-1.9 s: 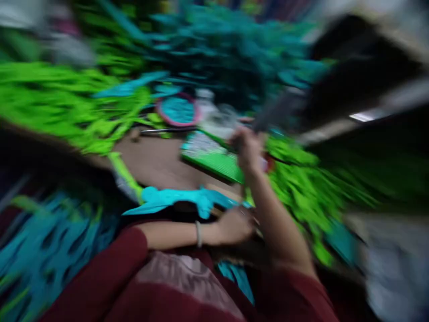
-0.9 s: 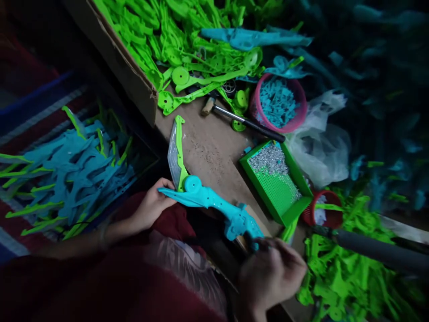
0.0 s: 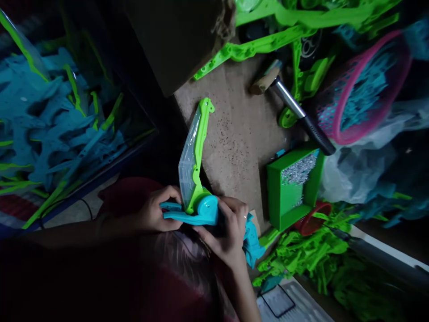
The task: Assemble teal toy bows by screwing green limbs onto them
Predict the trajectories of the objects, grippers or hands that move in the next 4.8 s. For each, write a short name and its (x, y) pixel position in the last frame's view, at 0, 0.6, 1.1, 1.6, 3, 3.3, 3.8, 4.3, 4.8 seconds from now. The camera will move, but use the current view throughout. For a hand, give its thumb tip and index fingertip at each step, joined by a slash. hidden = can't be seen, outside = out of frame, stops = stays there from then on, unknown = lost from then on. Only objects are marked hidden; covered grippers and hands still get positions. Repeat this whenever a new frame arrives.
teal toy bow with green limbs: (209, 213) (208, 214) (201, 226) (210, 209) (203, 204) (205, 203) (206, 205) (210, 210) (215, 220)
left hand: (180, 214)/(179, 207) (182, 220)/(178, 211) (185, 224)/(178, 219) (189, 213)/(187, 201) (180, 205)/(182, 204) (181, 213)/(185, 200) (194, 213)/(190, 200) (194, 209)/(195, 203) (196, 219)/(195, 202)
right hand: (195, 223)/(214, 198) (200, 232)/(215, 203) (188, 179)/(217, 150) (210, 167)/(230, 156) (213, 161)/(233, 157) (216, 159)/(234, 154) (213, 161)/(232, 154) (208, 166)/(229, 137) (209, 195)/(208, 170)

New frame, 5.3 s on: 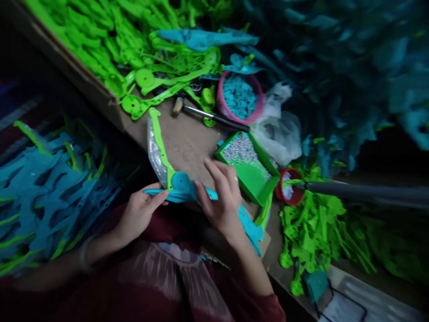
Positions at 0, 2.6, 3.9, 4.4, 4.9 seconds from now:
teal toy bow with green limbs: (194, 191) (228, 210) hidden (221, 212) (202, 202)
gray electric screwdriver: (365, 192) (374, 170) (379, 191) (341, 162) (334, 214)
left hand: (166, 191)/(167, 186) (185, 186)/(181, 190) unknown
right hand: (199, 184)/(200, 168) (329, 162)/(329, 155) (309, 174)/(322, 170) (298, 153)/(301, 151) (278, 208)/(296, 187)

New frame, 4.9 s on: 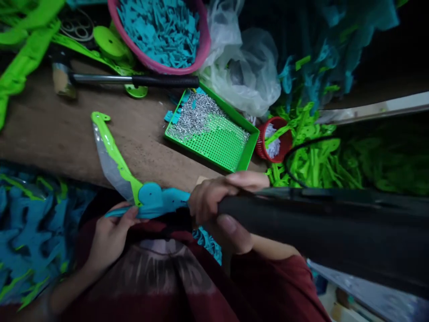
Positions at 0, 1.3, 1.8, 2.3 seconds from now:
teal toy bow with green limbs: (168, 200) hidden (194, 202) (193, 204)
gray electric screwdriver: (315, 228) (321, 99) (315, 96) (309, 99)
right hand: (223, 228)/(246, 183) (264, 95)/(265, 91) (255, 100)/(263, 94) (250, 103)/(261, 97)

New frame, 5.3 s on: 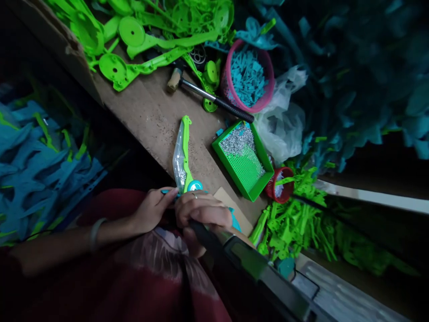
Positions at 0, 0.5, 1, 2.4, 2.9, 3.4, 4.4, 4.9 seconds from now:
teal toy bow with green limbs: (196, 188) (215, 203) (226, 215) (230, 207) (231, 209) (236, 222) (216, 207) (215, 201)
gray electric screwdriver: (248, 273) (402, 226) (340, 190) stops
small hammer with black grip: (206, 96) (206, 96) (206, 96) (206, 96) (206, 96) (206, 96) (212, 124) (232, 170)
left hand: (179, 189)/(177, 205) (158, 185)/(161, 186) (240, 272)/(241, 268) unknown
right hand: (182, 237)/(191, 230) (383, 228)/(364, 221) (303, 243)/(320, 235) (239, 264)/(243, 257) (234, 251)/(229, 241) (250, 252)/(252, 252) (204, 145)/(202, 115) (236, 196)/(248, 167)

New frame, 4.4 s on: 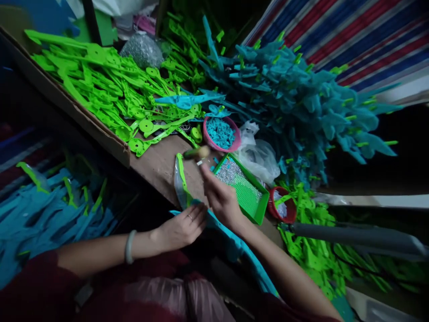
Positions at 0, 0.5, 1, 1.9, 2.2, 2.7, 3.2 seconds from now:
teal toy bow with green limbs: (225, 234) (222, 229) (230, 234) (248, 243) (248, 242) (244, 242) (232, 236)
small hammer with black grip: (204, 168) (228, 200) (255, 216) (291, 277) outside (334, 310) outside
left hand: (199, 229)/(206, 220) (201, 235)/(208, 224) (203, 234)/(209, 223) (200, 228)/(224, 228) (258, 287)/(275, 277) (266, 280)/(282, 281) (258, 277)/(271, 274)
right hand: (202, 184)/(196, 165) (233, 218)/(231, 195) (242, 226)/(240, 203) (287, 302)/(289, 276) outside outside/(335, 314) outside

